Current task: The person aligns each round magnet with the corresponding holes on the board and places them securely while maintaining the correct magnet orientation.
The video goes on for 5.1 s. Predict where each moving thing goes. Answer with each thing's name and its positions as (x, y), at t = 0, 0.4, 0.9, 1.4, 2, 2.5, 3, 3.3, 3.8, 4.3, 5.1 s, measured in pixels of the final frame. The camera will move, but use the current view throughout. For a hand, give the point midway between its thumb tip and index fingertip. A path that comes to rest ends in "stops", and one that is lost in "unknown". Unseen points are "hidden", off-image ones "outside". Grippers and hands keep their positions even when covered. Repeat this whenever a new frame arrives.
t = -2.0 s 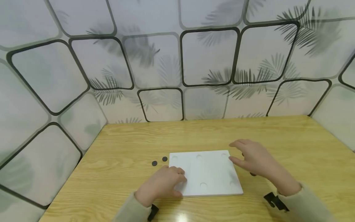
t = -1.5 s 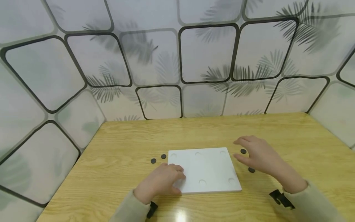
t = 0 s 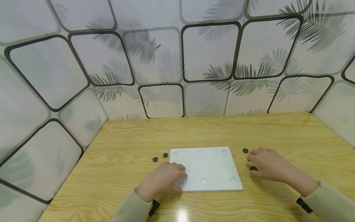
round black magnet: (254, 168) (254, 168) (254, 168) (254, 169) (254, 170) (254, 170) (253, 170) (250, 170) (243, 172) (234, 172) (232, 178)
right hand: (248, 168) (250, 170) (252, 172) (252, 172) (254, 172) (256, 172) (255, 172) (252, 170) (246, 173) (236, 174) (235, 180)

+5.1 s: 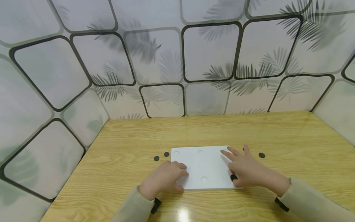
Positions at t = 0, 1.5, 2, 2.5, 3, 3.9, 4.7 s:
right hand: (236, 179) (237, 180) (237, 180) (234, 177) (234, 176) (237, 171) (238, 167)

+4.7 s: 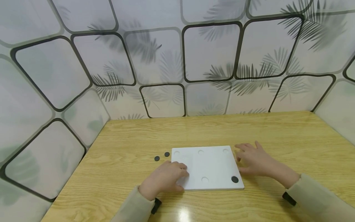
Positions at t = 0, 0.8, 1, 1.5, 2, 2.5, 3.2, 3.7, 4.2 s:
right hand: (239, 167) (242, 163) (243, 162) (246, 158) (249, 157) (253, 156) (256, 156) unknown

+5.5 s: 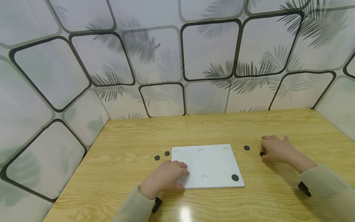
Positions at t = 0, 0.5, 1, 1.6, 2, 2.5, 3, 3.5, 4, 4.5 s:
round black magnet: (262, 154) (263, 156) (264, 158) (262, 158) (261, 158) (259, 159) (257, 160) (254, 160) (251, 158) (247, 158)
right hand: (263, 156) (265, 157) (266, 159) (265, 160) (263, 160) (261, 161) (259, 161) (256, 161) (254, 160) (250, 159)

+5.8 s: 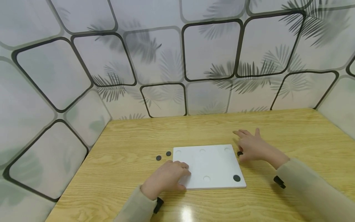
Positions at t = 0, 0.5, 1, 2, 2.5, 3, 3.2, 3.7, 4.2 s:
round black magnet: (240, 154) (235, 151) (231, 149) (227, 150) stops
right hand: (242, 155) (238, 153) (234, 150) (229, 151) (229, 150) (228, 150) (227, 148) (228, 147) (235, 149)

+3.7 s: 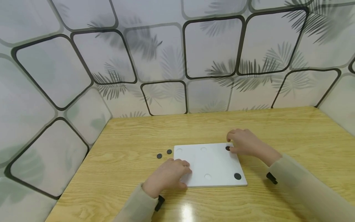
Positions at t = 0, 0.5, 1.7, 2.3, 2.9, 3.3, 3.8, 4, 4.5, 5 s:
right hand: (229, 146) (236, 147) (248, 148) (248, 147) (247, 145) (247, 145) (247, 146) (248, 147) (249, 148) (251, 149)

